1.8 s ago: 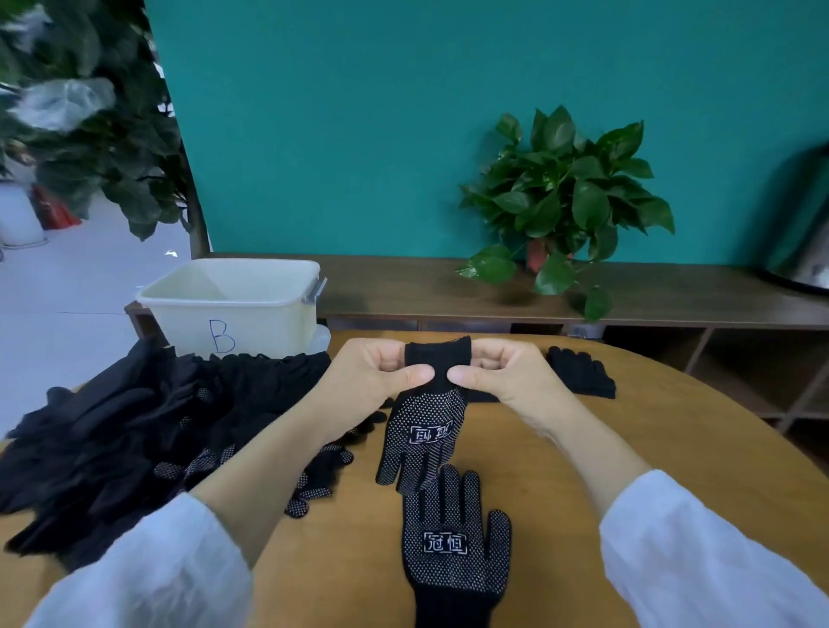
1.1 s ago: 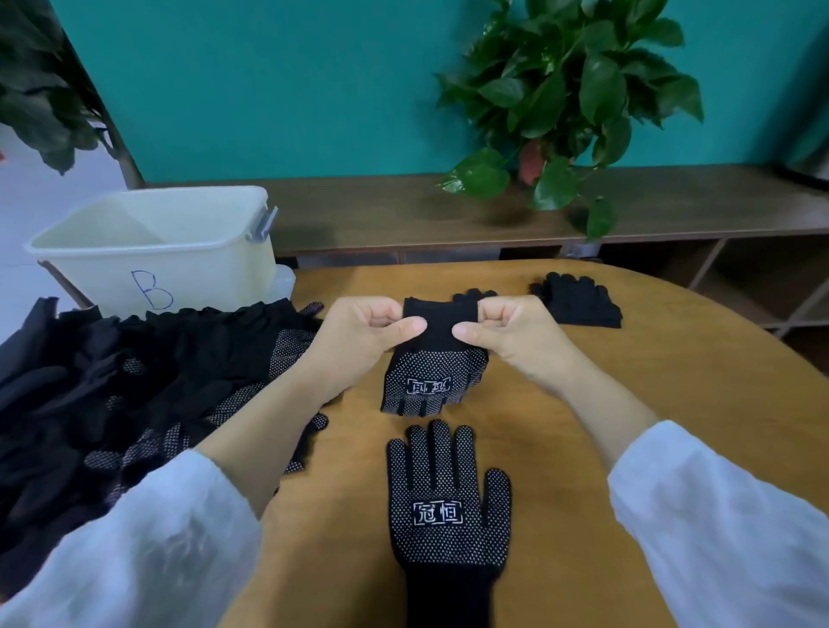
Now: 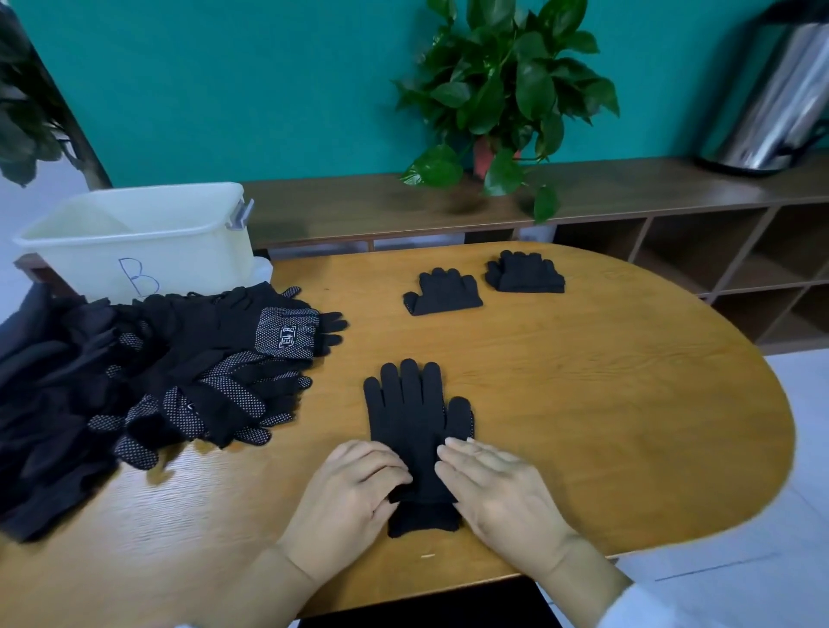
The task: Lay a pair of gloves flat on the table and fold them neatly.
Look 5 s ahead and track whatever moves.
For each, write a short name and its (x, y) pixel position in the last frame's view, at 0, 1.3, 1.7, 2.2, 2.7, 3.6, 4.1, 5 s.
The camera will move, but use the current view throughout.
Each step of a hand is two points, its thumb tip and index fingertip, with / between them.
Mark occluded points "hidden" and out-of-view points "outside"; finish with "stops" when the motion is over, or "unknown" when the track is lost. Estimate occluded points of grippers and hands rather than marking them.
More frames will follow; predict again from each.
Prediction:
black dotted work glove: (417, 440) (415, 453) (411, 454) (411, 454) (411, 454) (414, 461) (412, 438) (398, 411)
black dotted work glove: hidden hidden hidden hidden hidden hidden (431, 495) (409, 430)
left hand: (399, 492)/(412, 479) (374, 491)/(409, 482) (412, 463)/(398, 388) (408, 494)/(400, 418) (411, 525)/(422, 487) (406, 546)/(412, 509) (411, 495)/(406, 477) (375, 431)/(373, 425)
right hand: (456, 486)/(438, 474) (466, 500)/(440, 497) (409, 449)/(411, 390) (423, 486)/(418, 417) (438, 522)/(433, 484) (439, 540)/(429, 512) (457, 528)/(430, 471) (444, 428)/(447, 412)

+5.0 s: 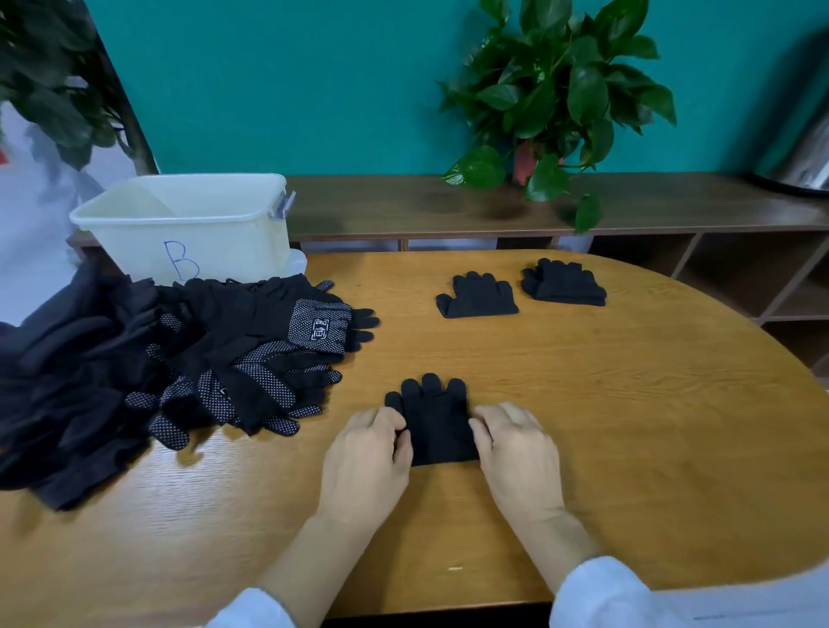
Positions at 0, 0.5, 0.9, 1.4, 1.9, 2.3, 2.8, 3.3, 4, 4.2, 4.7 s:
black dotted work glove: (431, 414) (430, 412) (434, 413) (429, 400) (438, 387) (469, 301) (480, 246) (475, 295) (474, 292) (472, 292) (502, 283)
black dotted work glove: (438, 435) (432, 438) (436, 436) (431, 422) (436, 405) (467, 310) (479, 253) (473, 306) (475, 304) (468, 305) (502, 292)
left hand: (405, 432)/(403, 425) (430, 463)/(413, 415) (424, 473)/(421, 425) (431, 451)/(425, 415) (398, 433)/(427, 393) (430, 319)/(454, 285) (458, 236)/(472, 221) (445, 307)/(469, 281) (460, 312)/(464, 291) (469, 299)/(460, 304) (499, 299)/(501, 271)
right hand: (474, 436)/(480, 420) (434, 471)/(440, 404) (452, 470)/(453, 420) (458, 450)/(439, 415) (469, 411)/(442, 396) (507, 311)/(483, 289) (513, 249)/(491, 232) (504, 308)/(485, 283) (502, 294)/(486, 264) (485, 320)/(475, 298) (528, 295)/(513, 269)

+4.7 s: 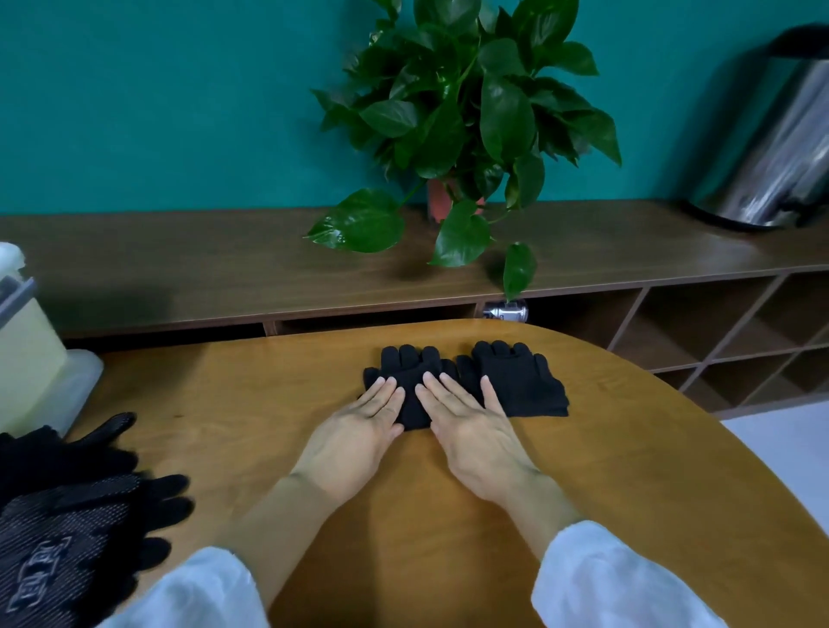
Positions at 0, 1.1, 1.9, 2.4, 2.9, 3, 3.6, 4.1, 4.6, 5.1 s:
black dotted work glove: (409, 382) (446, 371) stops
black dotted work glove: (411, 394) (447, 379) stops
black dotted work glove: (45, 559) (45, 559) (45, 559) outside outside outside hidden hidden outside (287, 521)
left hand: (399, 422)/(402, 375) outside/(88, 621) outside outside outside outside unknown
right hand: (440, 415)/(419, 374) outside/(212, 545) outside outside outside outside unknown

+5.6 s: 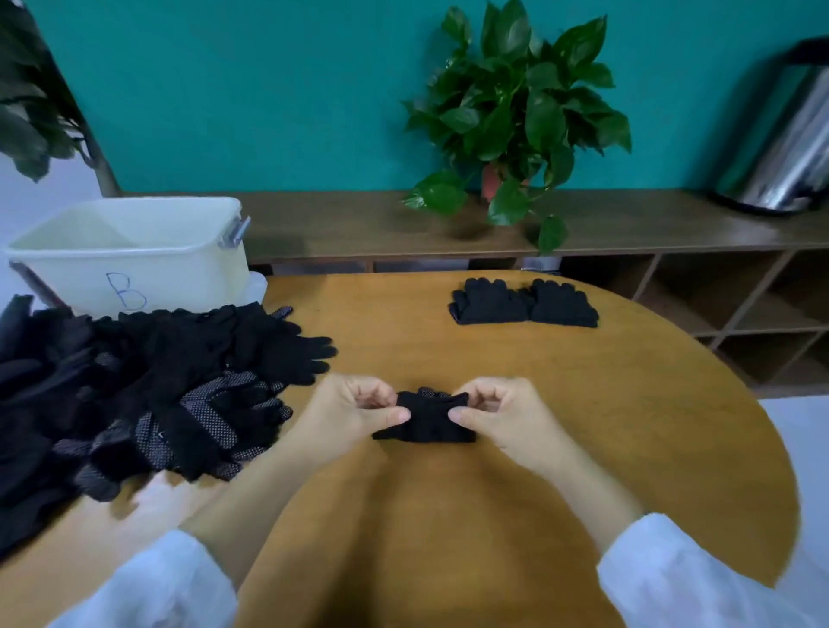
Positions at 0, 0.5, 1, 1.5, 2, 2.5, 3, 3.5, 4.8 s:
black dotted work glove: (430, 417) (432, 475) (443, 420) stops
black dotted work glove: hidden hidden hidden hidden hidden hidden (185, 345) (184, 342) (388, 358)
left hand: (406, 413)/(396, 419) (381, 476)/(406, 445) (430, 457)/(420, 397) (438, 426)/(424, 375) (272, 477)/(268, 428) (133, 404)/(136, 366) (157, 377)/(184, 338) (159, 338)/(170, 331) (368, 296)/(330, 312)
right hand: (449, 414)/(455, 416) (481, 490)/(454, 459) (454, 457)/(452, 398) (449, 417)/(454, 377) (349, 430)/(357, 374) (213, 397)/(210, 357) (217, 365)/(189, 345) (201, 348)/(185, 317) (398, 293)/(420, 315)

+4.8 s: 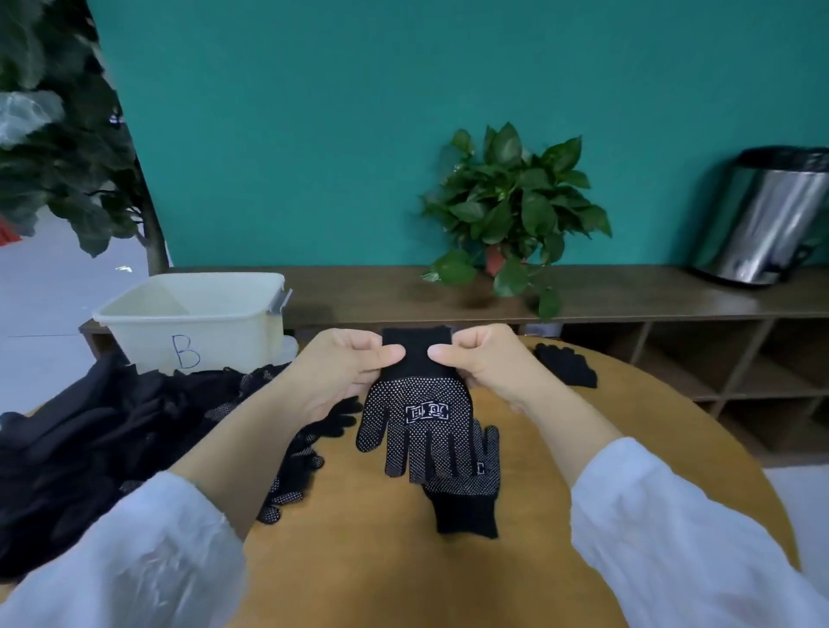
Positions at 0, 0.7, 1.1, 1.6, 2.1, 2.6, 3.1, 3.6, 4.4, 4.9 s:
black dotted work glove: (420, 404) (464, 349) (467, 382) (468, 441) (463, 465) stops
left hand: (404, 354)/(378, 365) (456, 325)/(449, 324) (459, 366)/(456, 365) (452, 471)/(462, 463) (435, 499)/(449, 499) (433, 510)/(448, 507) (426, 448)/(419, 440) (408, 445)/(411, 451) (468, 490)/(455, 425) (451, 522)/(446, 465)
right hand: (427, 352)/(444, 369) (474, 324)/(498, 336) (475, 367)/(502, 375) (477, 480)/(467, 465) (497, 539)/(474, 502) (503, 537)/(478, 505) (449, 490)/(450, 475) (450, 492)/(447, 484) (466, 462)/(469, 419) (466, 517)/(464, 460)

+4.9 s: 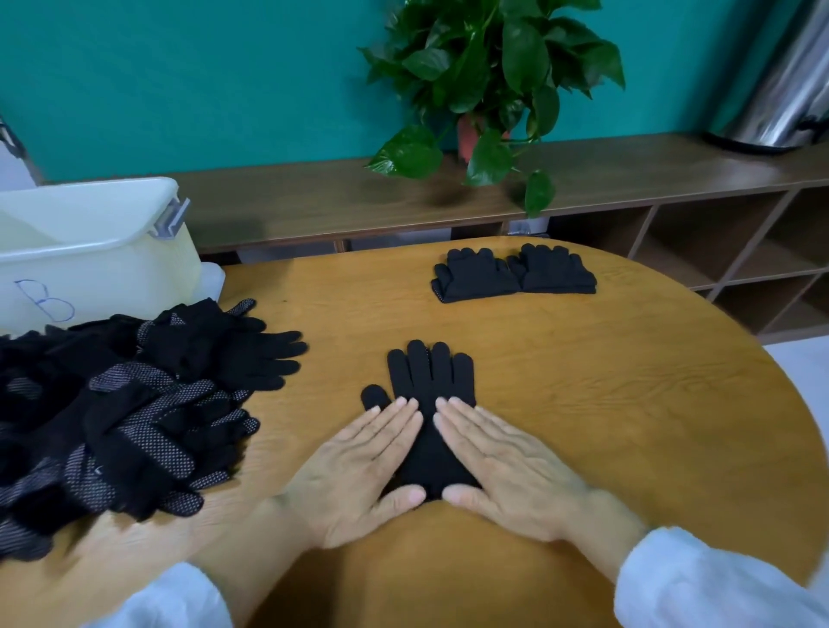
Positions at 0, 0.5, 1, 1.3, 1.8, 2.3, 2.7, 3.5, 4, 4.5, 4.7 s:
black dotted work glove: hidden hidden (438, 464) (431, 405) (433, 392) (420, 373) (396, 328) (392, 321) stops
black dotted work glove: (429, 417) (429, 417) (429, 410) (430, 383) (431, 375) (416, 353) (392, 314) stops
left hand: (422, 484)/(415, 412) (429, 508)/(428, 460) (418, 479)/(421, 410) (419, 411)/(405, 410) (388, 388)/(389, 368) (420, 421)/(418, 362) (405, 359)/(394, 319) (227, 428)/(233, 368) (116, 379)/(120, 345) (184, 384)/(159, 362) (182, 375)/(156, 347)
right hand: (440, 478)/(436, 405) (440, 499)/(447, 441) (466, 464)/(445, 423) (451, 405)/(453, 393) (476, 397)/(475, 382) (426, 412)/(422, 358) (395, 357)/(400, 318) (317, 377)/(305, 340) (196, 355)/(212, 359) (166, 332)/(167, 312) (164, 329)/(165, 316)

